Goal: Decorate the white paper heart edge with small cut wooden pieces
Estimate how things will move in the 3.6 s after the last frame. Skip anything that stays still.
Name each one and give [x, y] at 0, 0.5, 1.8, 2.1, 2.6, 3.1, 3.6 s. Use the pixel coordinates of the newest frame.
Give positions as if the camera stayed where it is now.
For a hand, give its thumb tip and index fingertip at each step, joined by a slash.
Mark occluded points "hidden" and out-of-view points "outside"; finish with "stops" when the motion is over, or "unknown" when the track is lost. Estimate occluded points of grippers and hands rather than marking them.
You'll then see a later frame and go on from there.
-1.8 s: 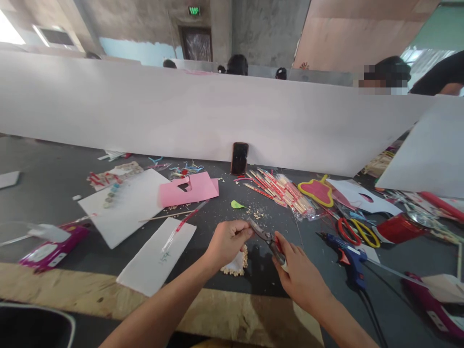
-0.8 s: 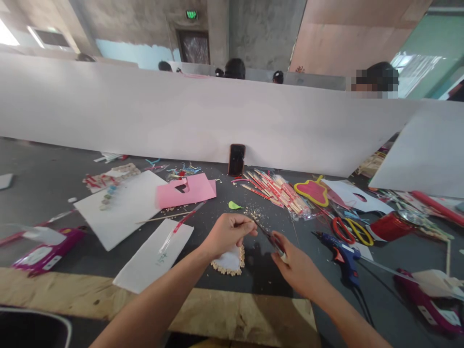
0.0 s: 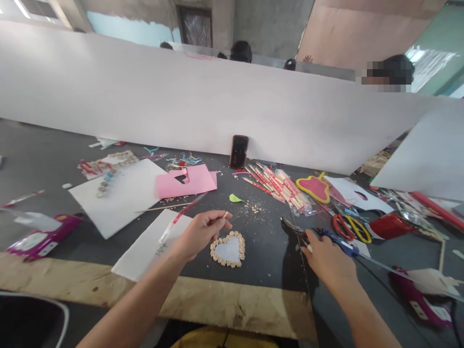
pruning shears with red and black handles: [303, 238] [299, 236] [274, 248] stops
short wooden stick: [224, 217] [226, 217] [246, 229] [246, 230] [247, 227] [248, 228] [250, 231]
left hand: [228, 218]/[231, 217] [229, 218]/[229, 219] [253, 232]/[254, 239] [253, 231]/[254, 239] [254, 229]/[256, 238] [252, 230]/[255, 240] [256, 231]/[257, 241]
right hand: [305, 244]/[305, 232] [293, 235]/[293, 238] [286, 273]/[272, 253] [282, 267]/[272, 250] [274, 253]/[271, 237] [274, 255]/[272, 231] [274, 256]/[269, 239]

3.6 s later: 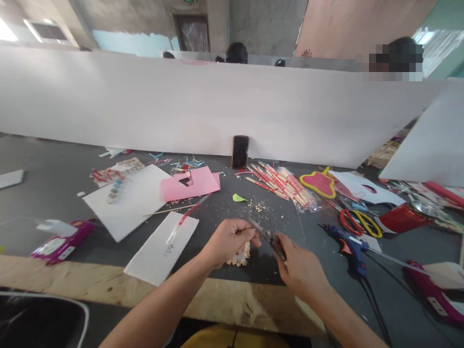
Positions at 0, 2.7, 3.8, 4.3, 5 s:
pruning shears with red and black handles: [275, 245] [293, 232] [284, 260] [272, 253] [271, 252]
short wooden stick: [252, 229] [233, 213] [246, 230] [240, 226] [241, 232]
left hand: [258, 229]/[260, 238] [235, 211]/[240, 215] [249, 230]/[251, 234] [244, 225]/[247, 231] [247, 234]/[249, 243]
right hand: [279, 254]/[273, 237] [269, 201]/[265, 204] [287, 280]/[278, 263] [289, 283]/[268, 249] [287, 276]/[274, 250]

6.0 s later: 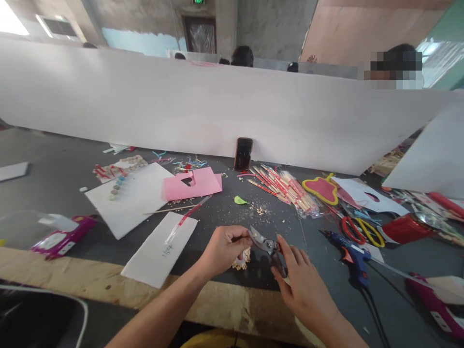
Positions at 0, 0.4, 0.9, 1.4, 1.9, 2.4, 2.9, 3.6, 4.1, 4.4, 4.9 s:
pruning shears with red and black handles: [276, 255] [275, 254] [273, 254] [274, 251] [273, 251] [271, 253] [277, 246] [273, 249] [276, 247] [277, 248] [272, 245]
short wooden stick: [246, 237] [247, 238] [247, 237] [247, 233] [247, 235] [247, 230] [250, 228] [250, 228] [253, 227] [252, 231] [252, 227]
left hand: [253, 239]/[253, 250] [252, 237]/[254, 250] [251, 238]/[254, 249] [249, 234]/[251, 244] [251, 236]/[256, 248] [252, 233]/[255, 244] [255, 232]/[257, 239] [258, 230]/[257, 243] [260, 231]/[260, 238] [257, 234]/[260, 244] [259, 229]/[260, 242]
right hand: [277, 264]/[276, 236] [276, 263]/[275, 236] [278, 269]/[272, 240] [276, 261]/[274, 233] [276, 262]/[273, 232] [273, 264]/[266, 241] [277, 259]/[273, 233] [274, 263]/[269, 238] [277, 258]/[273, 233] [278, 259]/[275, 230] [273, 261]/[269, 238]

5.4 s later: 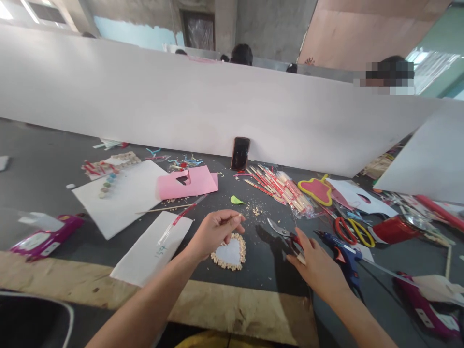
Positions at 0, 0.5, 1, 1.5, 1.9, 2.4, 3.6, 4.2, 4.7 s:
pruning shears with red and black handles: [291, 242] [285, 248] stops
short wooden stick: [238, 218] [216, 213] [199, 219] [213, 224] [218, 232] [215, 237] [230, 235] [233, 224] [232, 225]
left hand: [241, 216]/[244, 222] [217, 212]/[222, 215] [201, 217]/[207, 223] [213, 222]/[219, 228] [219, 231]/[224, 237] [215, 235]/[221, 242] [232, 234]/[235, 246] [236, 224]/[237, 234] [234, 224]/[237, 233]
right hand: [292, 253]/[295, 231] [290, 210]/[284, 205] [267, 192]/[268, 187] [275, 206]/[277, 207] [261, 214]/[262, 209] [253, 199]/[254, 194] [260, 219]/[260, 222] [259, 216]/[259, 219] [256, 214]/[255, 214]

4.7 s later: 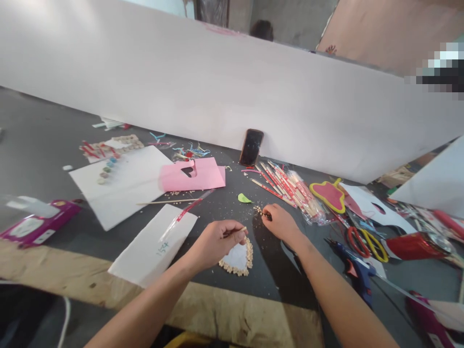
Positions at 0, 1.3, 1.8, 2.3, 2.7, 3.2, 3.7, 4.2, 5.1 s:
left hand: [246, 230]/[246, 239] [248, 236]/[246, 247] [249, 238]/[246, 249] [246, 238]/[244, 250] [244, 237]/[242, 249] [244, 238]/[242, 250] [243, 237]/[241, 250] [243, 238]/[243, 248] [238, 238]/[244, 241]
right hand: [265, 216]/[264, 215] [275, 214]/[267, 214] [275, 215]/[265, 213] [270, 215]/[260, 213] [270, 213]/[264, 215] [261, 210]/[260, 210] [262, 207]/[263, 208] [267, 205]/[260, 204] [273, 208]/[272, 210]

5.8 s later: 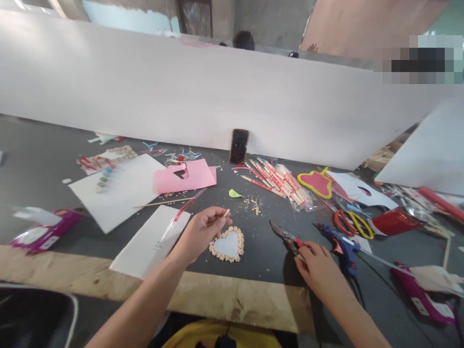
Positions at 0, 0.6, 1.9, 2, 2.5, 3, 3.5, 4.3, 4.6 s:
pruning shears with red and black handles: [294, 246] [289, 245] [270, 238] [270, 238] [268, 239] [260, 217] [259, 219] [262, 222] [263, 220]
short wooden stick: [225, 214] [238, 218] [241, 221] [241, 222] [240, 220] [236, 198] [238, 201] stops
left hand: [228, 216]/[229, 218] [239, 218]/[241, 222] [244, 223]/[246, 235] [245, 223]/[247, 235] [246, 222]/[246, 236] [242, 200]/[242, 212] [243, 203]/[243, 213] [246, 207]/[248, 215] [246, 206]/[246, 217]
right hand: [300, 257]/[298, 255] [286, 260]/[277, 243] [286, 255]/[272, 243] [287, 256]/[272, 242] [273, 252]/[270, 229] [264, 226]/[263, 210] [267, 231]/[265, 211] [270, 234]/[265, 215] [270, 236]/[268, 212]

